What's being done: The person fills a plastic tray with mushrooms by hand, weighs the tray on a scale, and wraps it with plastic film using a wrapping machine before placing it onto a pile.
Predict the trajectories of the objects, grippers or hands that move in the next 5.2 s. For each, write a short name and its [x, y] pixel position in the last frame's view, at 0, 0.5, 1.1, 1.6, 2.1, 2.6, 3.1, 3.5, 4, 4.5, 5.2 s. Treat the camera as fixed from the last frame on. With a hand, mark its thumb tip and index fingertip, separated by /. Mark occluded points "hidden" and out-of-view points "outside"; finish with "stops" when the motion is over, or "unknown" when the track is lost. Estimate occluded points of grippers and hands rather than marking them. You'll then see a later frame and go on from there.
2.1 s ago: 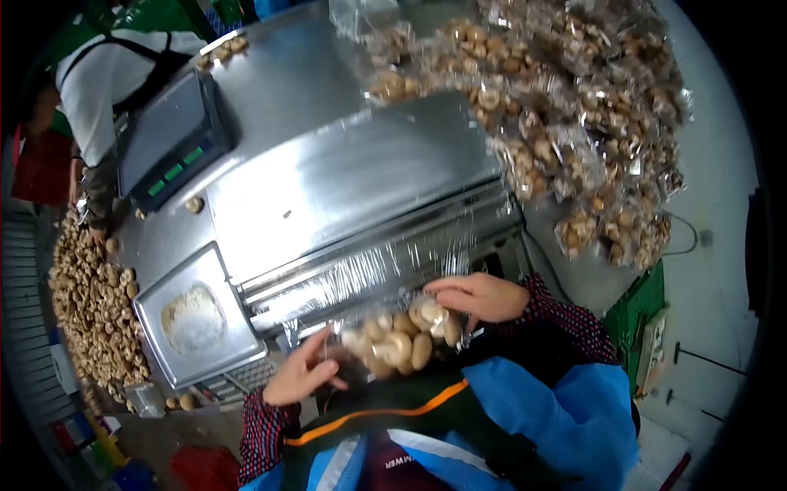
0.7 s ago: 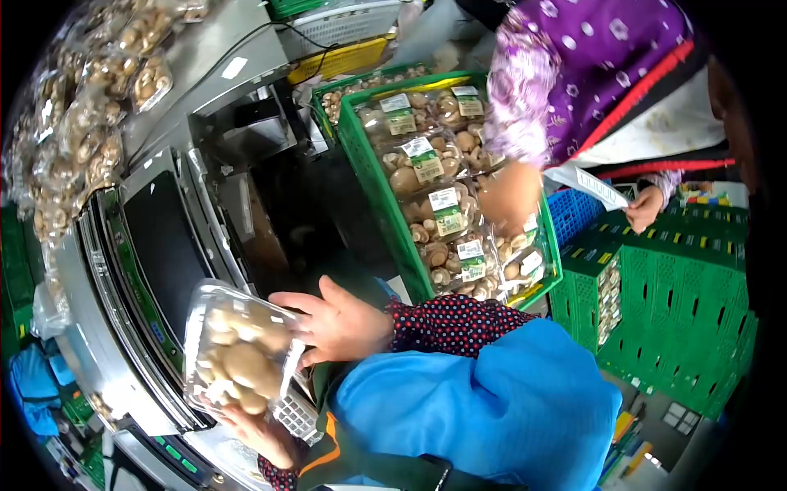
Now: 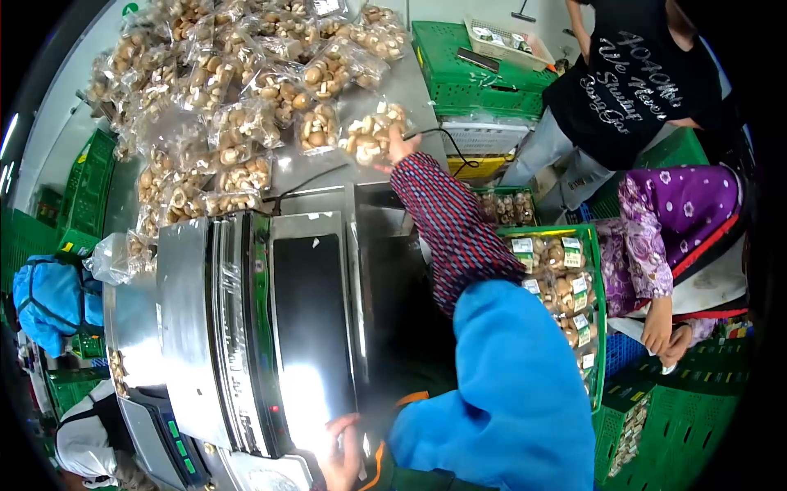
left hand: [354, 431]/[354, 420] [331, 439]/[328, 434] outside outside outside unknown
right hand: [391, 122]/[404, 136] [353, 218]/[359, 196] [469, 388]/[471, 369] [474, 477]/[468, 475] outside outside outside outside outside outside outside

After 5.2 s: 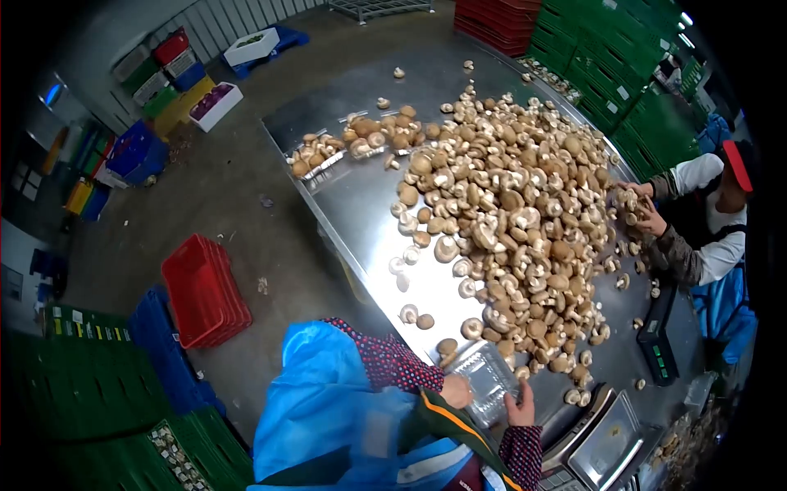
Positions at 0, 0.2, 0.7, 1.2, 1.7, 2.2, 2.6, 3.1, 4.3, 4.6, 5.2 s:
clear plastic tray: hidden hidden [531, 422] [542, 416] [558, 404] [574, 391] [587, 379] [611, 450] stops
left hand: [464, 399]/[466, 394] [469, 401]/[472, 396] [496, 441]/[504, 436] [499, 301]/[476, 253] [566, 302]/[562, 251] [552, 333]/[568, 313] [526, 293]/[531, 280] [551, 304]/[554, 292] [605, 473]/[610, 478] [586, 413]/[598, 407] [554, 411]/[567, 405]
right hand: [506, 396]/[520, 380] [510, 393]/[520, 380] [560, 424]/[547, 402] [552, 432]/[575, 427] [561, 336]/[561, 330] [561, 328]/[562, 318] [579, 385]/[585, 378] [608, 456]/[607, 450] outside outside outside

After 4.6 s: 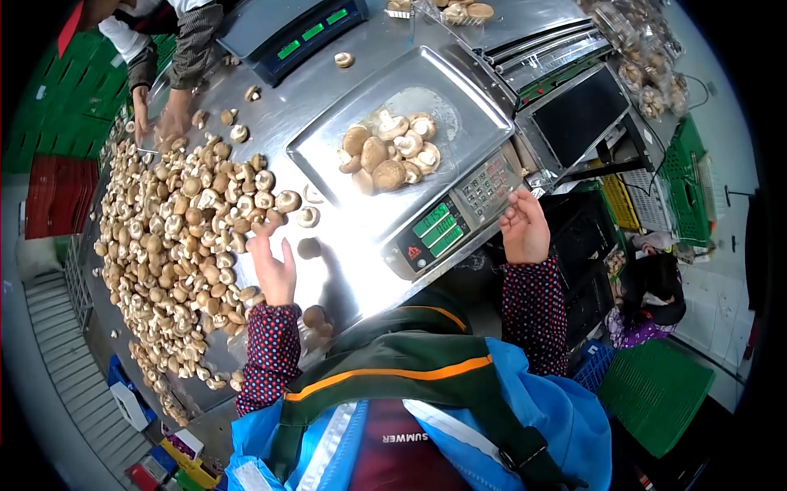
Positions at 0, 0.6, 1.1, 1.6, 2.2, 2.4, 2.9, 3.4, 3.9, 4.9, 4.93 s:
black plastic crate: hidden [568, 310] [568, 310] [564, 310] [584, 297] [585, 299] [581, 303] [585, 308] [588, 312] [585, 319] [582, 320]
left hand: [286, 243]/[275, 227] [313, 255]/[305, 238] [495, 309]/[505, 293] [592, 290]/[597, 272] [599, 286]/[595, 258] [596, 290]/[598, 260] [592, 294]/[596, 272] [595, 304]/[602, 283] [587, 301]/[600, 277] [588, 310]/[598, 290] [586, 310]/[597, 290]
right hand: [521, 201]/[520, 190] [491, 300]/[491, 292] [538, 356]/[523, 357] [555, 341]/[549, 328] [573, 318]/[556, 317] [578, 317]/[563, 314] [570, 322]/[552, 325] [569, 326]/[553, 330] [578, 333]/[562, 342] [561, 333]/[548, 332] [555, 332]/[544, 332]

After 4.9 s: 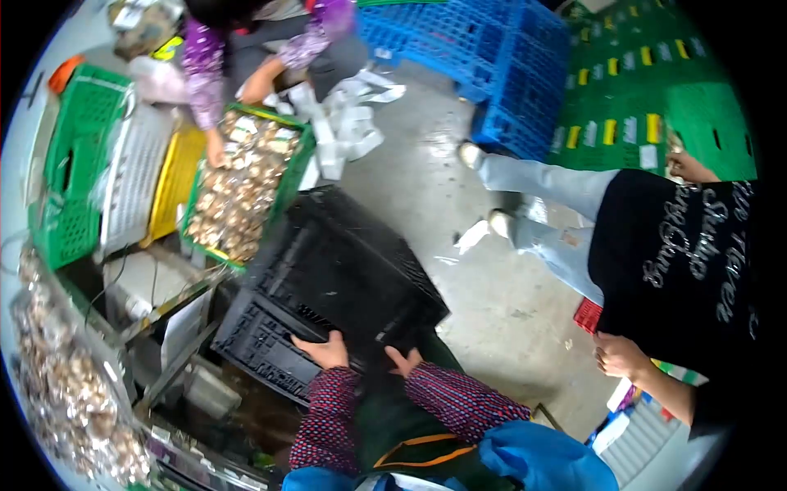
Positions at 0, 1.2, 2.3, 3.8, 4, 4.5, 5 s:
black plastic crate: [347, 280] [312, 293] [309, 316] [309, 316] [309, 316] hidden hidden
black plastic crate: [268, 346] [268, 346] [291, 345] [239, 452] [239, 452] hidden hidden
left hand: [331, 332]/[292, 333] [334, 323]/[304, 326] [311, 402]/[293, 388] outside outside outside outside
right hand: [387, 352]/[395, 344] [383, 336]/[395, 338] [389, 350]/[393, 350] [329, 405]/[324, 389] [260, 421]/[256, 410] [253, 406]/[255, 399] outside

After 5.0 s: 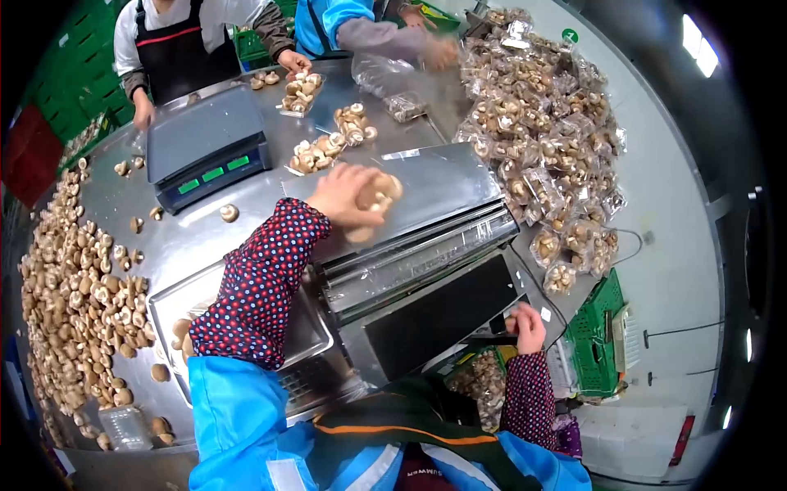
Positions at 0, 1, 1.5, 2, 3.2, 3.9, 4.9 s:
clear tray of mushrooms: [369, 203] [439, 192] [439, 192] [433, 188] [460, 350] [576, 242] hidden
left hand: [376, 221]/[376, 171] [399, 273]/[382, 279] [442, 301]/[447, 329] [392, 163]/[394, 169] [409, 373]/[423, 381] [535, 251]/[534, 248] [346, 255]/[337, 249]
right hand: [519, 313]/[519, 304] [497, 220]/[504, 215] [551, 237]/[559, 243] [432, 160]/[420, 164] [506, 317]/[503, 323] [597, 255]/[585, 251] [322, 140]/[329, 139]

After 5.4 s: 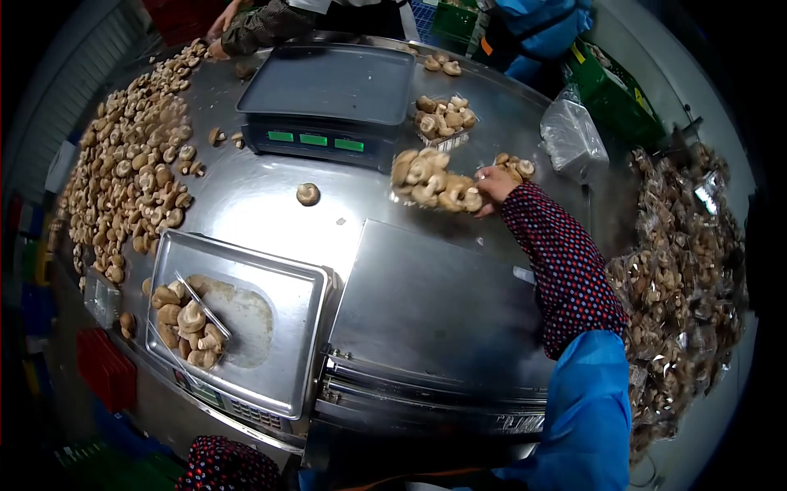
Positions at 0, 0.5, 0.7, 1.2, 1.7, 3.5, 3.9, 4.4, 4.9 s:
clear tray of mushrooms: [471, 255] [518, 338] [538, 379] [567, 398] [565, 389] [537, 354] [528, 389] [449, 473] outside

